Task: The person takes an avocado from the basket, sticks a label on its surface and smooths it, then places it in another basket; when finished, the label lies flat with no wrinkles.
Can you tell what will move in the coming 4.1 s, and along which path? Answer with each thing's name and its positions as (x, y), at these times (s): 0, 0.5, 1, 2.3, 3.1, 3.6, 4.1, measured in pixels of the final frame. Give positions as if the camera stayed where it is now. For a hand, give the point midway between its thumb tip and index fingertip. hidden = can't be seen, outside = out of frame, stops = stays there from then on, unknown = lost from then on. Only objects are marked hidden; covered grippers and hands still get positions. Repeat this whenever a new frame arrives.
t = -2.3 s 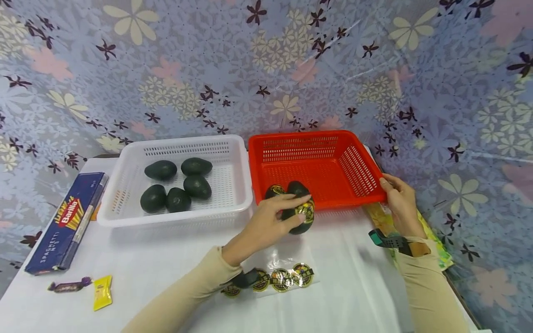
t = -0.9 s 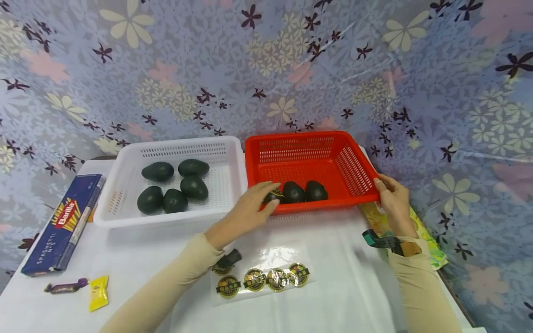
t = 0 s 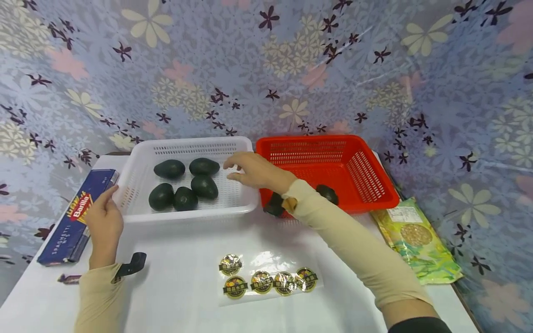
dark green avocado: (204, 187) (204, 187) (202, 193) (208, 278) (146, 324) (177, 307) (267, 235)
right hand: (235, 172) (211, 171) (207, 188) (264, 242) (157, 328) (187, 308) (265, 230)

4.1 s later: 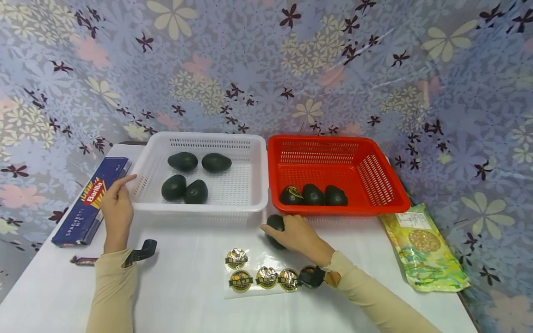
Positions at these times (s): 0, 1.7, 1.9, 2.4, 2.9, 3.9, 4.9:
dark green avocado: (277, 231) (270, 230) (261, 229) (265, 231) (263, 235) (265, 235) (267, 238)
round gold and black label: hidden (314, 253) (297, 242) (274, 227) (264, 232) (265, 229) (272, 237)
right hand: (276, 226) (318, 251) (304, 239) (282, 220) (271, 225) (278, 236) unknown

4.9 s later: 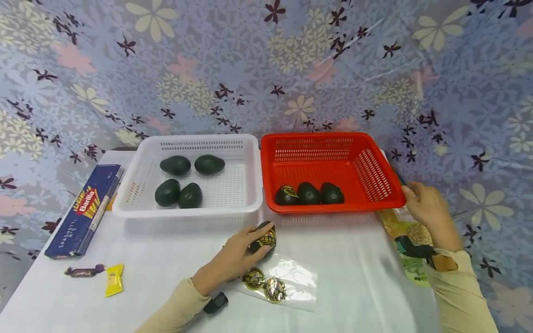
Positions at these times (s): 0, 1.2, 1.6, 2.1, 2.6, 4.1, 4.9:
dark green avocado: (262, 240) (292, 174) stops
dark green avocado: (209, 165) (209, 165) (209, 165) (209, 165) (209, 165) (203, 182) (212, 177)
round gold and black label: (267, 239) (293, 167) stops
left hand: (277, 236) (307, 174) (245, 170) (128, 186) stops

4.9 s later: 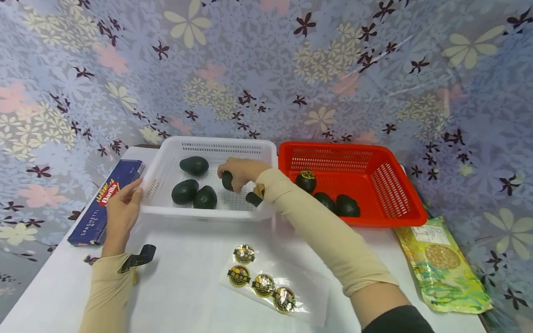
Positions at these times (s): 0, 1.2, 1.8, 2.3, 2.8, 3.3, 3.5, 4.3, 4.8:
dark green avocado: (230, 180) (293, 254) stops
round gold and black label: (284, 299) (284, 299) (280, 301) (280, 303) (282, 320) (294, 302) (293, 303) (304, 251) (296, 251)
round gold and black label: (263, 285) (263, 285) (263, 285) (263, 285) (269, 303) stops
left hand: (149, 183) (146, 183) (267, 277) (273, 284) (273, 283) (283, 288) (283, 297) (300, 248) (301, 249)
right hand: (236, 186) (297, 258) (286, 301) (288, 304) (288, 316) (291, 297) (290, 298) (308, 241) (301, 240)

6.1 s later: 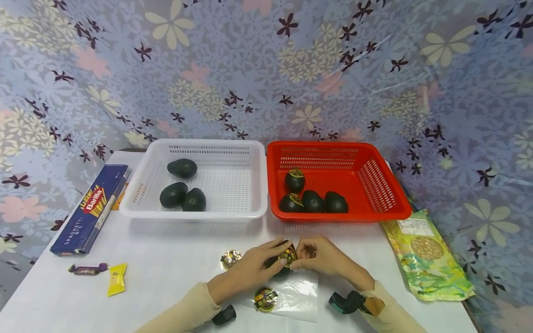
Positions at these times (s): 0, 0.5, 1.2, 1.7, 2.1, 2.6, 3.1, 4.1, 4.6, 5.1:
dark green avocado: (281, 259) (286, 261) (319, 181) (317, 181) (323, 183) stops
dark green avocado: (193, 200) (193, 200) (193, 200) (193, 200) (193, 200) (193, 200) (193, 200) (193, 200) (192, 203) (211, 201)
round gold and black label: (287, 256) (293, 264) (324, 180) (323, 177) hidden hidden hidden (327, 179) stops
left hand: (296, 251) (303, 260) (336, 180) (329, 173) (329, 186) (227, 185) (140, 193) stops
right hand: (303, 260) (402, 194) (405, 196) (404, 196) (403, 196) (403, 198) (316, 188) (200, 186) (192, 206) (212, 204)

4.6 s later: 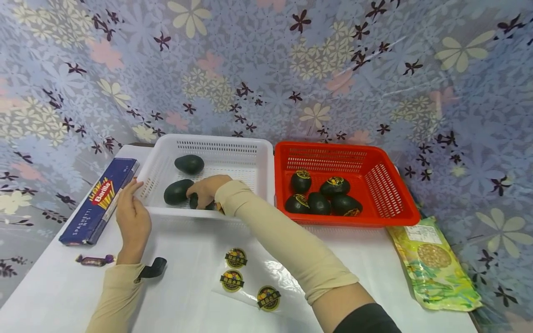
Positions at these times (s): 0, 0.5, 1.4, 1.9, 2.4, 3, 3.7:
dark green avocado: (200, 200) (219, 199) (264, 246) (265, 238) (267, 239) (267, 239) (266, 245)
round gold and black label: (268, 298) (268, 298) (268, 298) (268, 298) (265, 298) (283, 251) (276, 236)
left hand: (147, 188) (146, 187) (145, 191) (251, 266) (262, 282) (263, 245) (277, 242)
right hand: (199, 203) (220, 202) (266, 251) (272, 245) (270, 294) (287, 247) (280, 231)

